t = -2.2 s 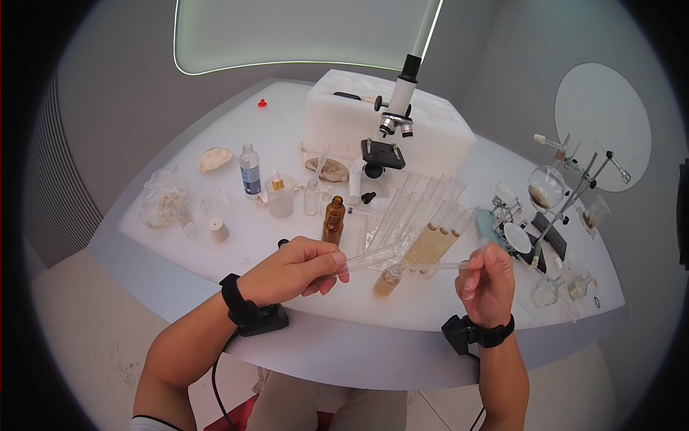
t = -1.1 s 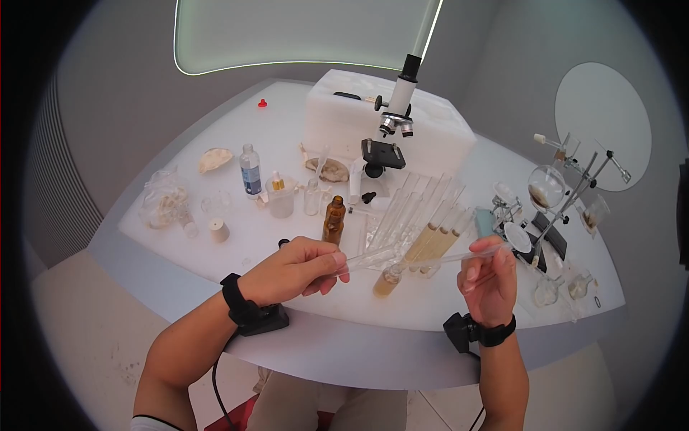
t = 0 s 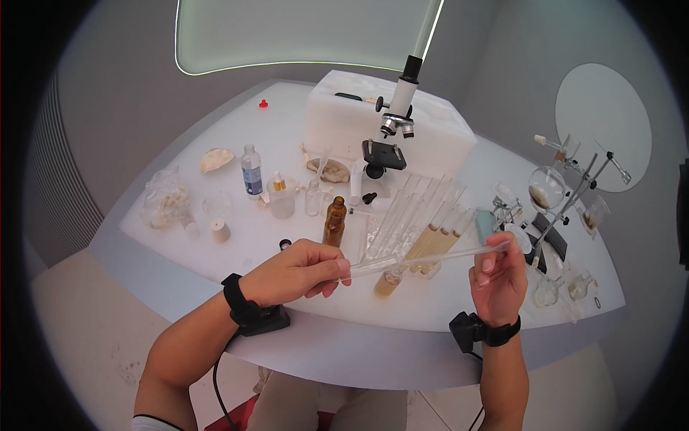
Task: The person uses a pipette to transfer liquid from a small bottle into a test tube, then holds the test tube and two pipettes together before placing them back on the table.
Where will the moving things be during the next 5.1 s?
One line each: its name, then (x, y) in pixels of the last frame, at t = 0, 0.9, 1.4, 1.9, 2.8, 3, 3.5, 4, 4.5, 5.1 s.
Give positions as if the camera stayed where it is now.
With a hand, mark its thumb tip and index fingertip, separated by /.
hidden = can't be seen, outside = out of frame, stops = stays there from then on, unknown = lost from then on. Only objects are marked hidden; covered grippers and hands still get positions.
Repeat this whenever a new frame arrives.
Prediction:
clear glass test tube: (356, 269) (363, 281) (364, 288) (363, 288) (357, 259) (356, 257) (358, 267) stops
clear plastic pipette: (450, 255) (425, 267) (400, 285) (394, 285) (461, 247) (451, 250) (446, 257) (446, 261) (455, 256) (472, 248)
left hand: (349, 265)/(345, 288) (352, 275)/(352, 292) (339, 283)/(353, 294) (339, 283)/(351, 295) (349, 258)/(345, 280) (348, 254)/(344, 278) (350, 260)/(344, 288) (348, 258)/(339, 284) (339, 260)/(340, 278) (342, 266)/(344, 279)
right hand: (520, 240)/(492, 240) (465, 258)/(452, 250) (432, 278)/(432, 290) (428, 282)/(429, 291) (524, 230)/(509, 230) (509, 233)/(496, 232) (496, 241)/(487, 240) (493, 244)/(488, 248) (508, 244)/(500, 243) (529, 238)/(515, 235)

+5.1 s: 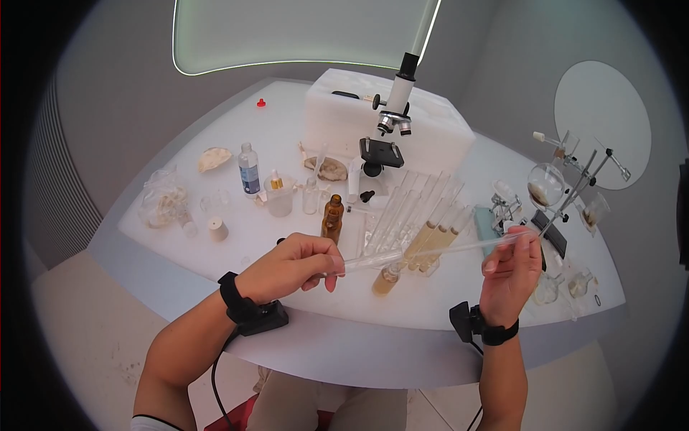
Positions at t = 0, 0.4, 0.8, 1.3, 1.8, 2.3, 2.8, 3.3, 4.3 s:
clear glass test tube: (355, 264) (357, 276) (358, 281) (357, 277) (346, 243) (350, 246) (351, 246) (350, 248) (354, 261)
clear plastic pipette: (470, 246) (404, 271) (397, 277) (410, 270) (458, 240) (446, 250) (444, 255) (443, 256) (460, 243)
left hand: (339, 265)/(341, 278) (336, 267)/(343, 283) (332, 273)/(344, 288) (336, 268)/(344, 284) (329, 235)/(332, 263) (332, 237)/(334, 267) (333, 237)/(334, 267) (334, 239)/(336, 266) (342, 255)/(340, 276)
right hand: (528, 235)/(513, 232) (441, 269)/(435, 262) (437, 274)/(433, 274) (452, 265)/(443, 256) (523, 228)/(506, 225) (505, 232)/(490, 232) (497, 235)/(488, 238) (494, 237)/(487, 242) (518, 233)/(503, 230)

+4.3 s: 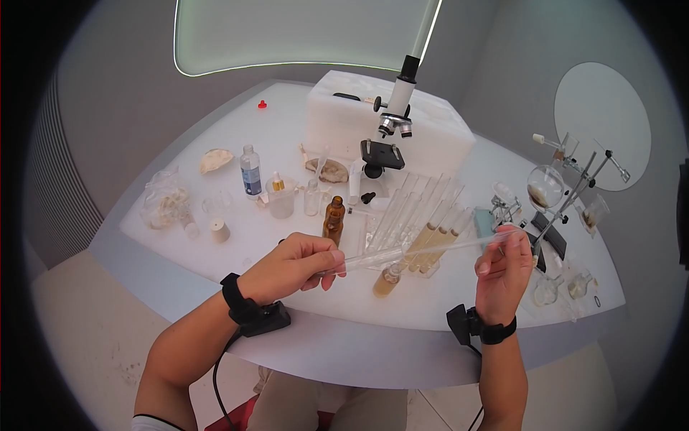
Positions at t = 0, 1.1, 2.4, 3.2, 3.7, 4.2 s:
clear glass test tube: (355, 262) (360, 283) (354, 257) (355, 259) stops
clear plastic pipette: (460, 245) (396, 280) (451, 248) (443, 255) (459, 245) (456, 245)
left hand: (344, 256)/(342, 277) (348, 275)/(346, 293) (340, 249)/(341, 273) unknown
right hand: (518, 234)/(503, 231) (435, 277)/(431, 278) (508, 229)/(494, 230) (492, 236)/(485, 239) (513, 234)/(502, 233) (510, 235)/(496, 232)

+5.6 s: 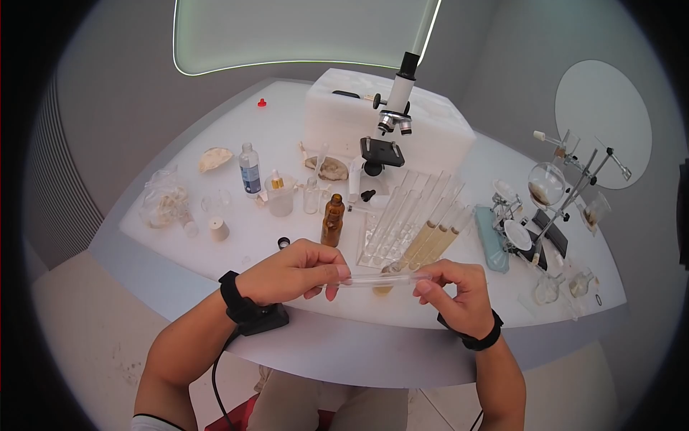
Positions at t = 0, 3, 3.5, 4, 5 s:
clear plastic pipette: (379, 280) (442, 254) (441, 254) (455, 249) (402, 266)
right hand: (419, 285)/(416, 281) (491, 240)/(484, 234) (490, 239)/(483, 238) (508, 236)/(499, 232) (444, 267)/(431, 259)

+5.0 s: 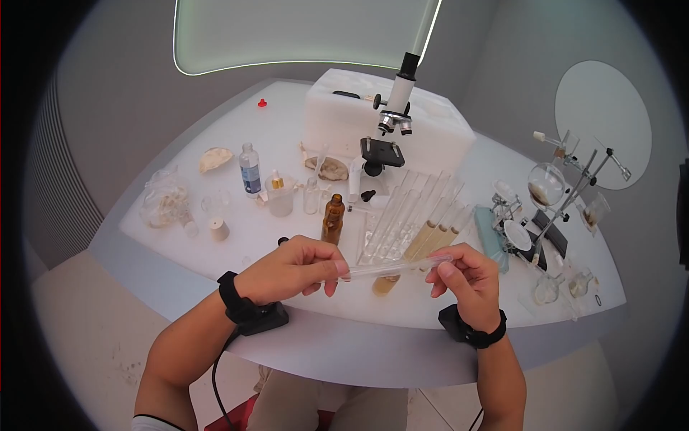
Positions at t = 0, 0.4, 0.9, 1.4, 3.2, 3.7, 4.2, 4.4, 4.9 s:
clear plastic pipette: (402, 266) (385, 276) (379, 280) (378, 281) (444, 250) (443, 252) (444, 252) (457, 246) (456, 245)
right hand: (444, 266)/(431, 259) (426, 281)/(418, 277) (419, 285)/(418, 288) (418, 289)/(414, 286) (498, 232)/(487, 231) (493, 237)/(485, 234) (497, 237)/(489, 235) (512, 234)/(500, 231) (508, 235)/(497, 230)

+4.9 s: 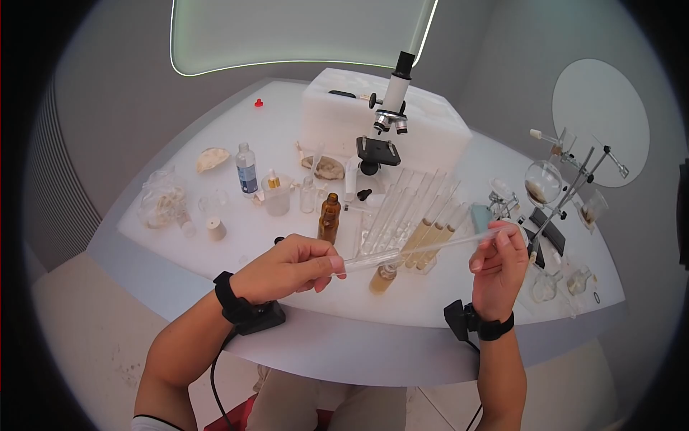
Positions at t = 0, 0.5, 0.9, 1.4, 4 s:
clear glass test tube: (354, 264) (354, 281) (357, 286) (356, 286) (351, 254)
clear plastic pipette: (452, 242) (382, 278) (374, 284) (374, 284) (440, 250)
left hand: (342, 261)/(342, 281) (326, 276)/(344, 291) (330, 282)/(346, 293) (330, 281)/(344, 292) (341, 259)/(337, 280)
right hand: (505, 233)/(493, 228) (423, 280)/(414, 275) (414, 287)/(414, 293) (414, 288)/(414, 290) (485, 232)/(478, 233)

